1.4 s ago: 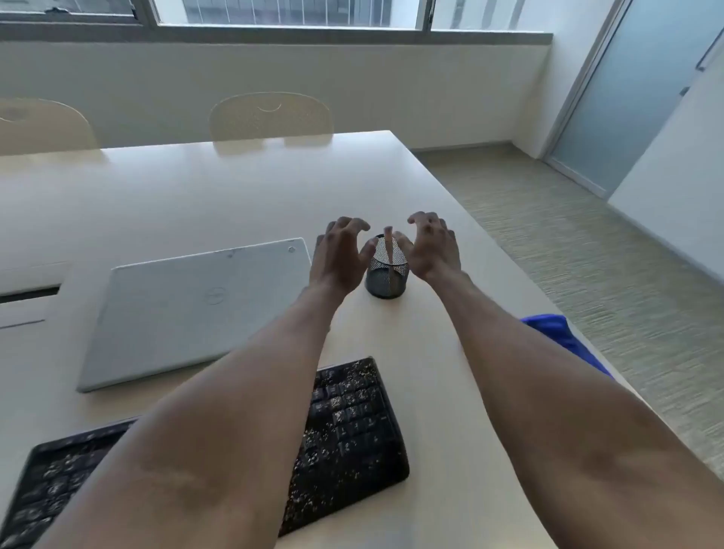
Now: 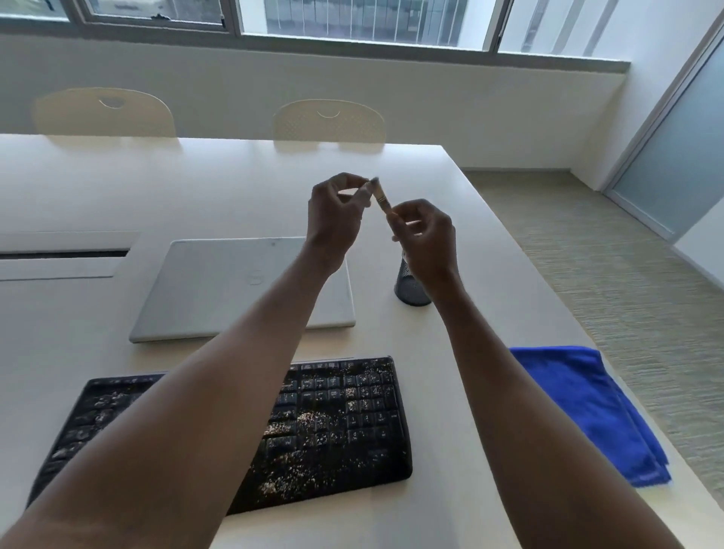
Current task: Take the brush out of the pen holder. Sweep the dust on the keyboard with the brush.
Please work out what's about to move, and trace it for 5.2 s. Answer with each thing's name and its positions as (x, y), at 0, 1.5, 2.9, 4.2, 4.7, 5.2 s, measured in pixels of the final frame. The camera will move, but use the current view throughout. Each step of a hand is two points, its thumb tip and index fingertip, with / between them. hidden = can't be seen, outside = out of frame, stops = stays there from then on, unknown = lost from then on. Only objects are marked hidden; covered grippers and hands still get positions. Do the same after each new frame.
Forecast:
small wooden-handled brush: (385, 204) (83, 345) (50, 371) (73, 372) (80, 370) (72, 364)
left hand: (372, 181)/(371, 190) (38, 377)/(50, 358) (52, 395)/(64, 358) stops
right hand: (391, 215)/(395, 217) (95, 332)/(95, 331) (56, 352)/(59, 365) (85, 368)/(67, 366) (90, 362)/(75, 366) (81, 359)/(70, 359)

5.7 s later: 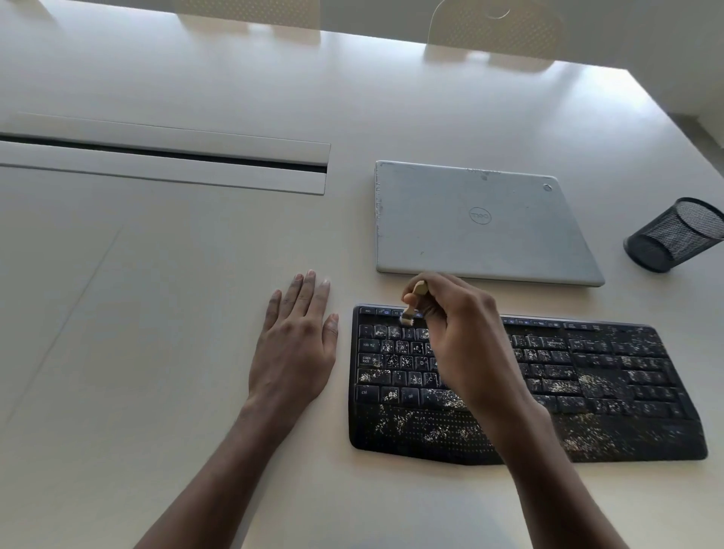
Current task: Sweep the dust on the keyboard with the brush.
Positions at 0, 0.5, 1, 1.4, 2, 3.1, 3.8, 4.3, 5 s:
small wooden-handled brush: (413, 304) (394, 303) (390, 296) (384, 295) (385, 300) (409, 308) (368, 297) (380, 298) (401, 313)
right hand: (412, 302)/(403, 300) (399, 299)/(388, 296) (390, 290)/(383, 292) (385, 290)/(378, 289) (388, 288)/(383, 293) (413, 291)/(410, 306) (374, 284)/(369, 293) (382, 279)/(377, 290) (407, 287)/(401, 306)

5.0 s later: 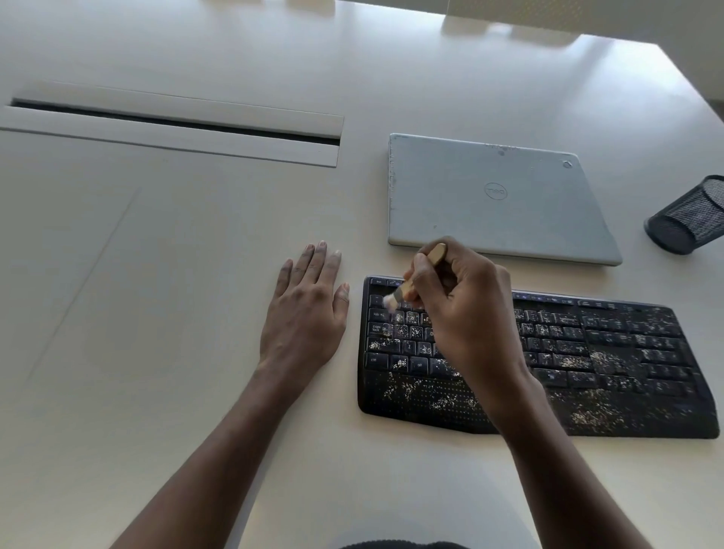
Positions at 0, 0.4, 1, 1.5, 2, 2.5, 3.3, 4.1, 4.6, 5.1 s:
small wooden-handled brush: (414, 278) (408, 272) (413, 283) (424, 283) (435, 285) (439, 286) (394, 285) (404, 288) (417, 283) (414, 293)
right hand: (421, 252)/(414, 272) (411, 252)/(403, 267) (419, 258)/(412, 277) (432, 255)/(424, 277) (441, 255)/(435, 277) (443, 258)/(437, 279) (395, 271)/(391, 283) (413, 279)/(399, 286) (420, 265)/(412, 283) (419, 270)/(412, 293)

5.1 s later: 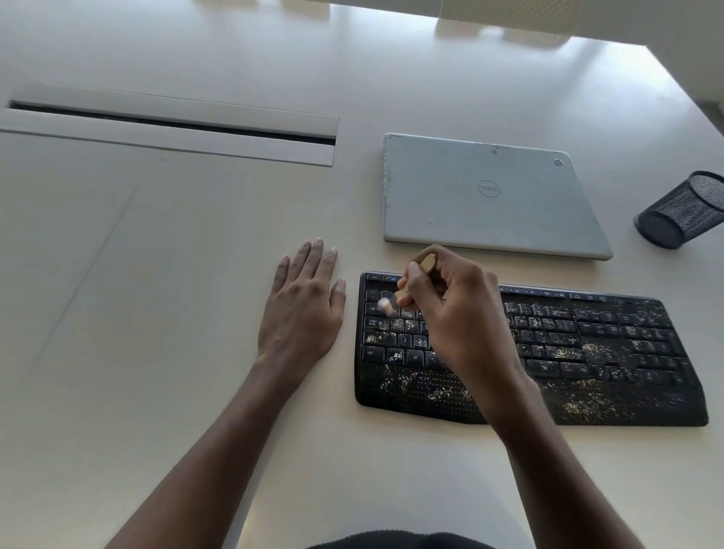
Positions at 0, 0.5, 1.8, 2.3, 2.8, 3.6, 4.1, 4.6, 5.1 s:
small wooden-handled brush: (408, 285) (417, 290) (434, 288) (429, 284) (423, 295) (426, 297) (411, 296) (382, 312) (396, 312)
left hand: (336, 281)/(325, 247) (336, 280)/(327, 246) (336, 280)/(327, 245) (336, 280)/(327, 245) (335, 284)/(326, 247) (337, 295)/(323, 257) stops
right hand: (412, 262)/(406, 286) (424, 259)/(419, 282) (438, 261)/(435, 285) (438, 263)/(430, 284) (429, 269)/(427, 292) (429, 273)/(427, 294) (413, 276)/(412, 298) (389, 304)/(380, 312) (400, 298)/(394, 312)

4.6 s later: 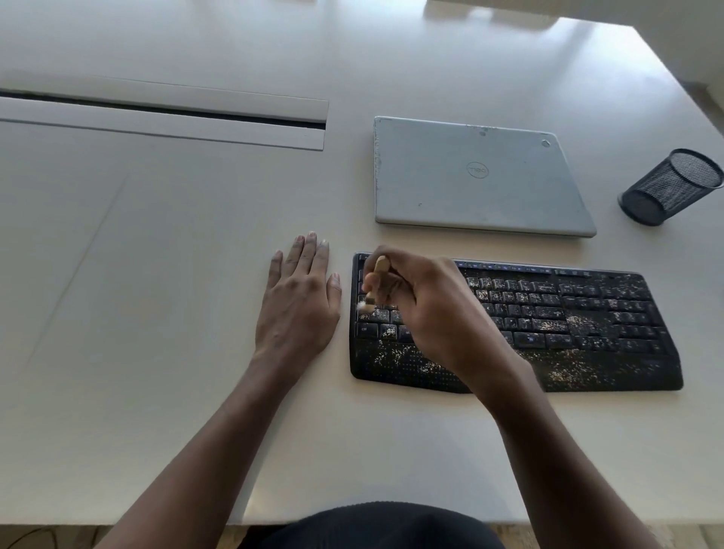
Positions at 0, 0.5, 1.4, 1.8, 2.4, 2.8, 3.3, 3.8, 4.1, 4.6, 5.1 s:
small wooden-handled brush: (374, 286) (388, 286) (409, 277) (416, 276) (419, 278) (424, 283) (426, 275) (422, 260) (424, 266) (396, 215) (428, 224)
right hand: (381, 279)/(373, 287) (391, 273)/(385, 286) (414, 253)/(411, 276) (421, 251)/(417, 275) (426, 253)/(421, 276) (429, 253)/(424, 279) (433, 247)/(429, 273) (431, 241)/(422, 258) (430, 244)/(423, 265) (402, 206)/(393, 209) (427, 208)/(414, 212)

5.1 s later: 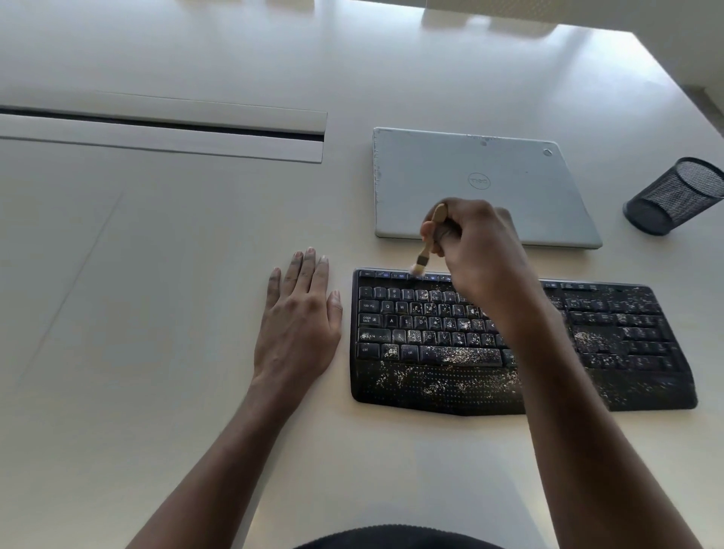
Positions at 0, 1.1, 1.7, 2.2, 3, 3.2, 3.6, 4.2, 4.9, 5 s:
small wooden-handled brush: (430, 241) (407, 257) (376, 295) (369, 311) (386, 317) (360, 325) (386, 304) (413, 311) (416, 313) (412, 322)
right hand: (429, 225)/(415, 229) (407, 242)/(404, 251) (374, 283)/(374, 294) (371, 299)/(370, 310) (376, 301)/(378, 317) (360, 310)/(360, 326) (385, 292)/(381, 303) (415, 289)/(418, 319) (420, 288)/(416, 317) (416, 293)/(415, 325)

